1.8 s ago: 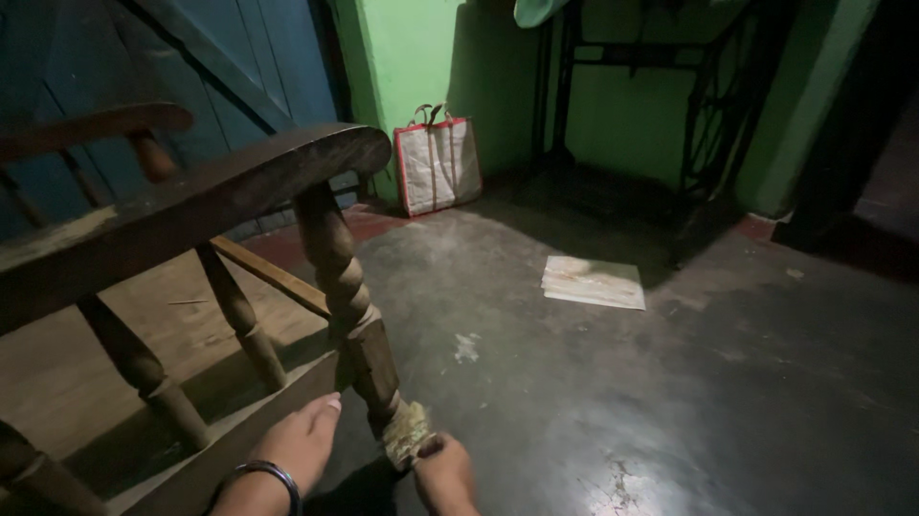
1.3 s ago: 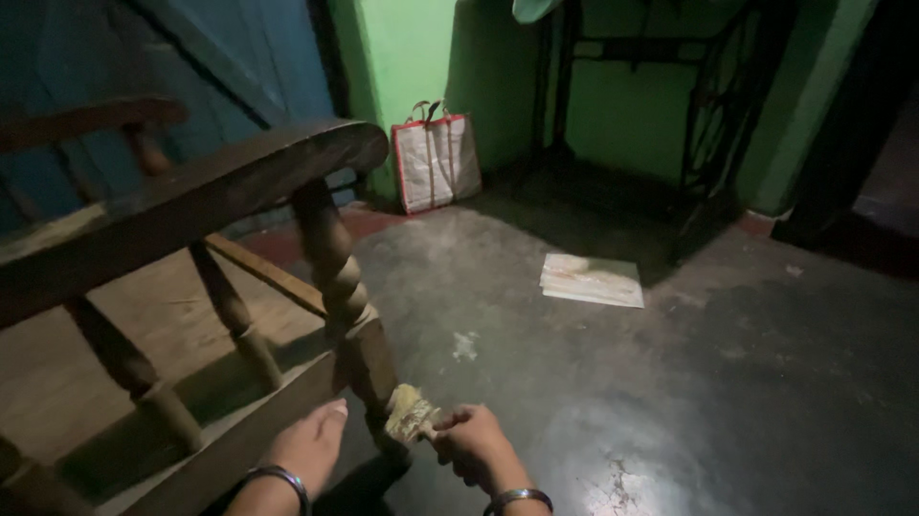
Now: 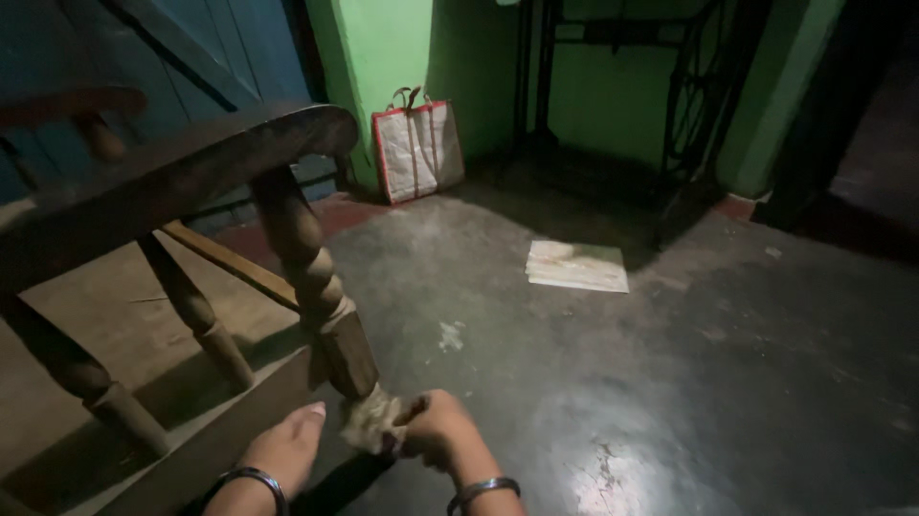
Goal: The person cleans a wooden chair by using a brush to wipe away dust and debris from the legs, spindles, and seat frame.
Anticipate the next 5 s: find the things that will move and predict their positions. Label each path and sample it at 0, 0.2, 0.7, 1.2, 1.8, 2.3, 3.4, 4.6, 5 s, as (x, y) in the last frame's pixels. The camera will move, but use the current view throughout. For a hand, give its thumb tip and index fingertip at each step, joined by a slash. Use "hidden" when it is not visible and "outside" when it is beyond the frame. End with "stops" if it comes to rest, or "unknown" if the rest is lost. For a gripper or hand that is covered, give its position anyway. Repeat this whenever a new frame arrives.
paintbrush with pale bristles: (375, 421) (393, 405) (411, 397) (336, 431) (194, 443) (94, 459) (116, 456) outside outside
wooden armchair with turned spindles: (115, 327) (115, 327) (115, 327) (115, 327) (115, 327) (115, 327) (62, 342) (18, 383) outside
left hand: (314, 408)/(316, 407) (306, 414)/(310, 413) (300, 419)/(304, 419) (292, 416)/(294, 414) (200, 385)/(205, 380) outside outside outside outside
right hand: (395, 432)/(396, 426) (399, 423)/(405, 416) (417, 419)/(423, 410) (360, 439)/(362, 429) (172, 380)/(194, 355) (9, 283)/(56, 273) (57, 183)/(60, 245) outside outside

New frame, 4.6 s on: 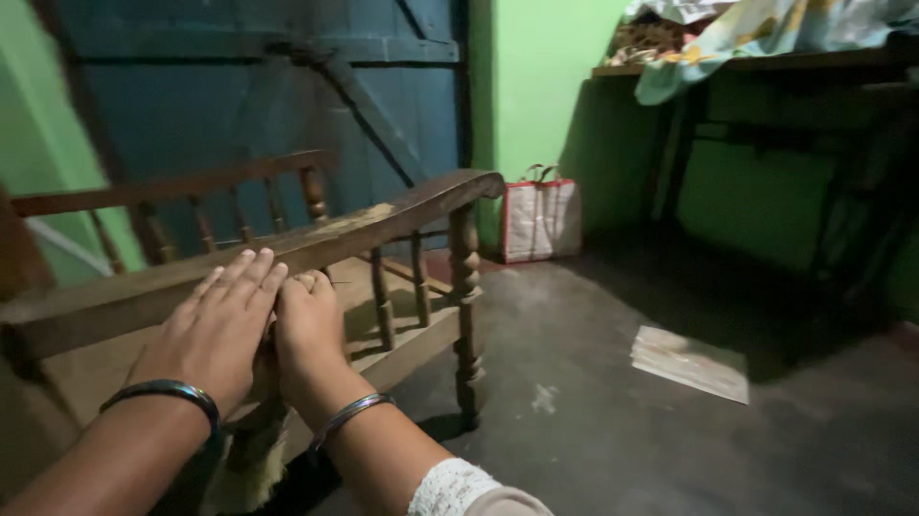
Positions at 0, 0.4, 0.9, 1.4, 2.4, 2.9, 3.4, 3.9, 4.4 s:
paintbrush with pale bristles: (258, 437) (159, 495) (79, 474) outside (131, 513) outside (150, 506) (150, 503) outside
wooden armchair with turned spindles: (294, 327) (256, 335) stops
left hand: (251, 315)/(282, 258) (125, 380)/(168, 298) (114, 414)/(116, 393) (87, 447)/(104, 435) (131, 457)/(131, 469) (133, 450)/(113, 497) (80, 443)/(135, 488) (66, 446)/(127, 490) (48, 499)/outside
right hand: (285, 280)/(281, 285) (180, 305)/(178, 303) (104, 348)/(105, 333) (40, 478)/(22, 421) (170, 509)/(178, 506) outside outside/(209, 506) outside/(207, 498) outside

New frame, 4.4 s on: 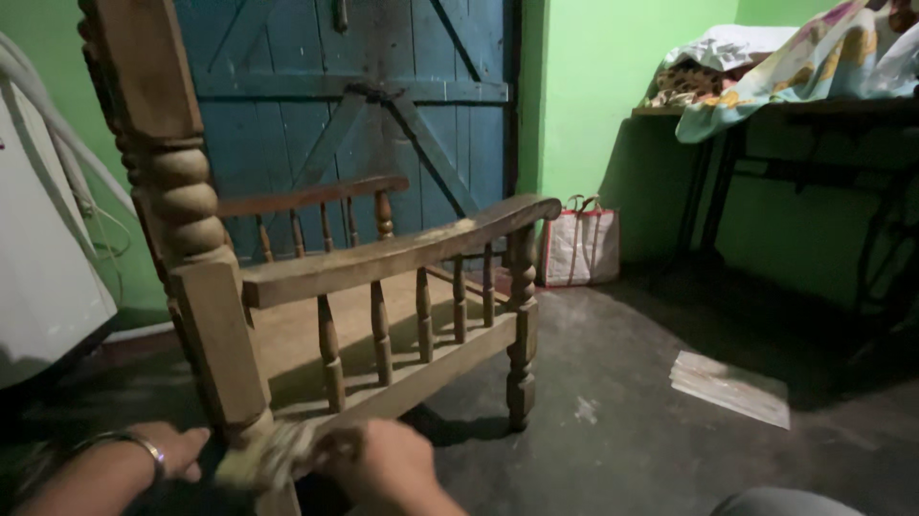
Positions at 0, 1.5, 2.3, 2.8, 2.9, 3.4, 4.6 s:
paintbrush with pale bristles: (280, 454) (299, 425) (305, 431) (306, 436) (320, 439) (319, 437) (289, 472)
left hand: (206, 431)/(192, 479) (238, 449)/(227, 480) (272, 480)/(263, 506) (259, 490)/outside (258, 489)/outside (256, 483)/(242, 515) (249, 470)/(241, 499)
right hand: (320, 459)/(326, 448) (318, 457)/(326, 439) (329, 465)/(332, 435) (343, 466)/(343, 439) (343, 468)/(346, 441) (332, 475)/(337, 449) (312, 496)/(311, 485)

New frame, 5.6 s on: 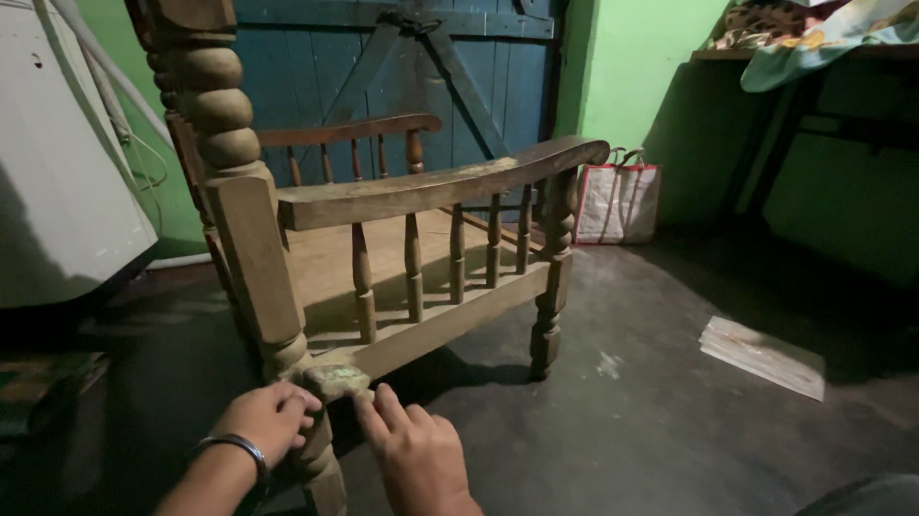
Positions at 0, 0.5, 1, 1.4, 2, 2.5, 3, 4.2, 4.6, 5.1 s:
paintbrush with pale bristles: (342, 383) (366, 433) (348, 453) (351, 472) (356, 433) (335, 383) (268, 431) (276, 419) (325, 479) (333, 488)
left hand: (301, 395)/(315, 408) (298, 407)/(312, 419) (297, 402)/(309, 427) (305, 405)/(316, 431) (294, 414)/(301, 437) (245, 387)/(264, 419) (206, 418)/(218, 448) (263, 422)/(284, 463) (292, 458)/(301, 493) (293, 464)/(299, 494)
right hand: (387, 444)/(369, 402) (398, 447)/(391, 436) (394, 458)/(395, 442) (391, 466)/(394, 461) (386, 453)/(388, 445) (356, 400)/(363, 385) (298, 445)/(307, 423) (296, 475)/(302, 455) (362, 498)/(348, 480) (377, 488)/(379, 479)

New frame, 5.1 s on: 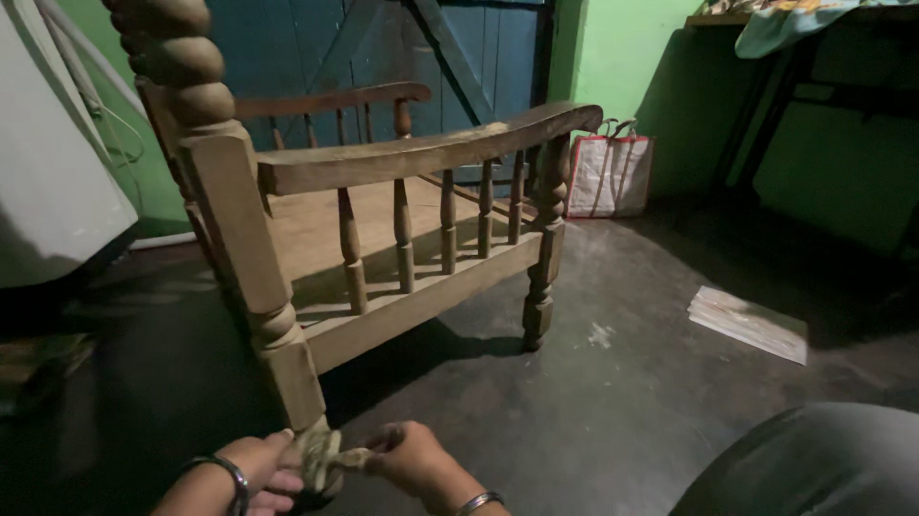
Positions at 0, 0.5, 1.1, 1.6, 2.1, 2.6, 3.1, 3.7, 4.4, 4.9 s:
paintbrush with pale bristles: (324, 459) (365, 396) (339, 444) (358, 438) (350, 437) (334, 459) (342, 439) (333, 462) (277, 458) (348, 401)
left hand: (284, 438)/(291, 467) (280, 446)/(288, 478) (285, 447)/(295, 475) (289, 445)/(297, 470) (293, 449)/(302, 475) (290, 450)/(302, 477) (291, 442)/(299, 467) (297, 453)/(313, 482) (258, 443)/(268, 475) (281, 440)/(297, 463)
right hand: (370, 457)/(371, 449) (389, 417)/(392, 409) (389, 434)/(385, 434) (395, 436)/(396, 434) (382, 438)/(384, 434) (376, 445)/(373, 447) (383, 431)/(378, 432) (347, 470)/(354, 465) (296, 491)/(292, 477) (388, 414)/(389, 403)

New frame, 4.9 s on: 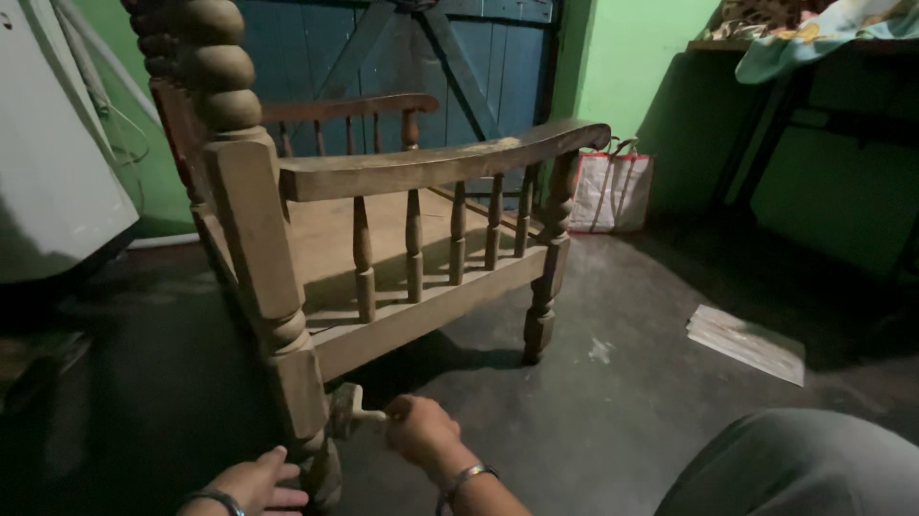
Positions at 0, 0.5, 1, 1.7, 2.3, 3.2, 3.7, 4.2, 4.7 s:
paintbrush with pale bristles: (349, 411) (349, 428) (357, 411) (340, 451) (351, 459) (364, 447) (365, 447) (360, 446) (366, 412)
left hand: (279, 450)/(294, 474) (278, 454)/(297, 475) (332, 416)/(326, 436) (311, 418)/(310, 431) (301, 429)/(302, 442) (323, 423)/(335, 442) (344, 411)/(354, 419) (340, 418)/(351, 432) (328, 424)/(341, 433)
right hand: (390, 425)/(390, 414) (396, 421)/(399, 408) (358, 427)/(380, 425) (356, 457)/(363, 453) (364, 463)/(375, 457) (386, 462)/(394, 460) (383, 457)/(386, 453) (391, 475)/(385, 467) (393, 437)/(391, 433)

